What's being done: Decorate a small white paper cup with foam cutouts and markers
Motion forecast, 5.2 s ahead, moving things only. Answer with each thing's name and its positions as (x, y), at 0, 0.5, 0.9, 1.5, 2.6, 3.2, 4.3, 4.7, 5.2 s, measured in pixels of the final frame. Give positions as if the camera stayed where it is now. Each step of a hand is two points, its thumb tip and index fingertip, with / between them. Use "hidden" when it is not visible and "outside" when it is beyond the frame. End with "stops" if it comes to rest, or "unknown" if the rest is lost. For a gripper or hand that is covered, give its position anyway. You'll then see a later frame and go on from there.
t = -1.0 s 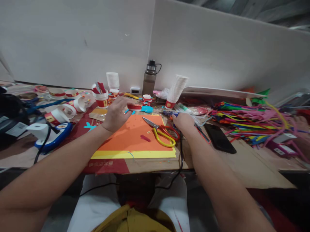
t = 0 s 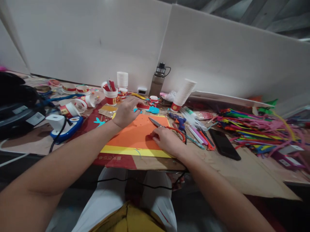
cut-down paper cup with foam decorations: (142, 106) (143, 107) (143, 108) (153, 120) (154, 119) (155, 119) (156, 118) (155, 123) (156, 123)
small dark pink strip: (149, 137) (152, 128) (156, 117) (164, 116) hidden hidden hidden hidden hidden
left hand: (137, 108)/(144, 105) (138, 108)/(144, 105) (138, 109)/(144, 106) (149, 119)/(153, 120) (151, 120)/(153, 121) (150, 119)/(153, 120) (158, 120)/(152, 116) (153, 110)/(152, 113) (154, 112)/(151, 115)
right hand: (155, 138)/(152, 138) (155, 130)/(153, 131) (158, 120)/(158, 122) (168, 117)/(166, 117) (162, 122)/(157, 122) (161, 124)/(158, 118) (159, 120)/(163, 112) (159, 122)/(162, 112) (159, 122)/(162, 112)

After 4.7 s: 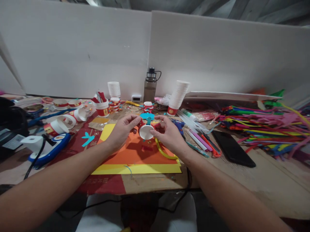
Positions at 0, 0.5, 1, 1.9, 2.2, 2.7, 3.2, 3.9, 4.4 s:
cut-down paper cup with foam decorations: (146, 131) (147, 132) (147, 132) (147, 133) (147, 133) (147, 132) (147, 132) (149, 131) (155, 123)
left hand: (141, 118)/(142, 122) (142, 121)/(141, 124) (142, 120)/(143, 123) (145, 121)/(145, 127) (146, 122)/(145, 128) (146, 124)/(144, 120) (148, 129)/(146, 121) (148, 129)/(147, 127) (138, 118)/(135, 124)
right hand: (150, 131)/(153, 119) (151, 131)/(153, 118) (151, 131)/(153, 118) (151, 131)/(152, 119) (151, 132)/(153, 119) (151, 131)/(153, 119) (151, 131)/(153, 118) (152, 130)/(154, 118) (158, 122)/(163, 113)

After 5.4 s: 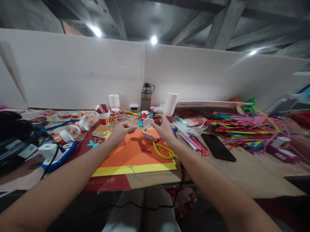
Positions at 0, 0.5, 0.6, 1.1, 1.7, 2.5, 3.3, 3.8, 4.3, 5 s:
cut-down paper cup with foam decorations: (148, 123) (147, 125) (146, 127) (143, 129) (143, 128) (145, 127) (144, 128) (143, 128) stops
left hand: (137, 127)/(132, 130) (137, 125)/(136, 123) (138, 125)/(137, 122) (144, 132)/(141, 130) (144, 130)/(142, 131) (140, 125)/(137, 124) (136, 122)/(139, 126) (142, 130)/(139, 130) stops
right hand: (150, 122)/(154, 116) (149, 125)/(153, 119) (148, 125)/(152, 119) (145, 129)/(148, 120) (145, 129)/(149, 121) (148, 126)/(153, 119) (147, 127)/(151, 119) (145, 128)/(149, 120) (144, 128)/(150, 120) (143, 130)/(149, 120)

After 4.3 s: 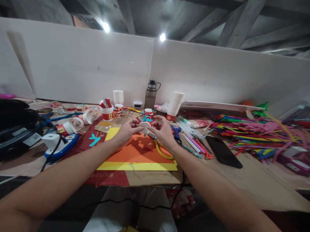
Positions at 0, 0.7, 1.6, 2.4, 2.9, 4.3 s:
blue hot glue gun: (176, 131) (176, 131) hidden (174, 126) (175, 113) (170, 118)
cut-down paper cup with foam decorations: (145, 126) (144, 127) (139, 122) (140, 126) (134, 119) (137, 121)
left hand: (145, 127)/(140, 124) (145, 128)/(140, 126) (138, 124)/(135, 122) (141, 128)/(141, 125) (132, 119)/(132, 116) (134, 120)/(134, 118)
right hand: (147, 126)/(154, 118) (146, 128)/(153, 118) (163, 119)/(162, 119) (172, 130)/(173, 130) (171, 123)/(171, 117) (166, 128)/(165, 123)

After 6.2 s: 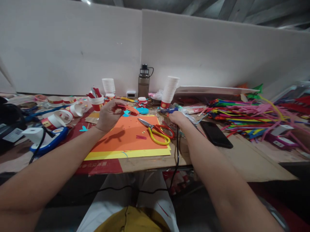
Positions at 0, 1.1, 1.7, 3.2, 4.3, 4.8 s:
cut-down paper cup with foam decorations: (130, 110) (130, 110) (130, 111) (134, 114) (135, 106) (138, 110)
small dark pink strip: (141, 137) (140, 135) (148, 114) (142, 115) hidden hidden
left hand: (125, 111)/(125, 105) (126, 111)/(126, 106) (132, 113)/(126, 107) (136, 118)/(129, 110) (135, 111)/(132, 109) (137, 114)/(135, 112)

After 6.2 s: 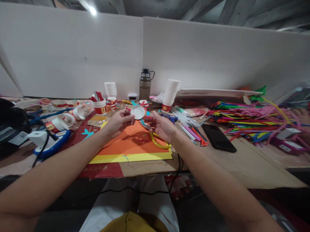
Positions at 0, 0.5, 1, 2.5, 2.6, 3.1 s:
blue hot glue gun: (172, 119) (172, 119) (172, 118) (163, 106) (162, 107) (160, 108)
cut-down paper cup with foam decorations: (138, 113) (138, 112) (133, 115) (128, 115) stops
left hand: (135, 116)/(133, 115) (135, 116)/(133, 115) (133, 115)/(130, 111) (129, 118)/(127, 111) stops
right hand: (151, 110)/(146, 118) (152, 110)/(150, 116) (170, 118)/(176, 122) (161, 118)/(161, 112) (161, 118)/(160, 113) (159, 119)/(158, 115)

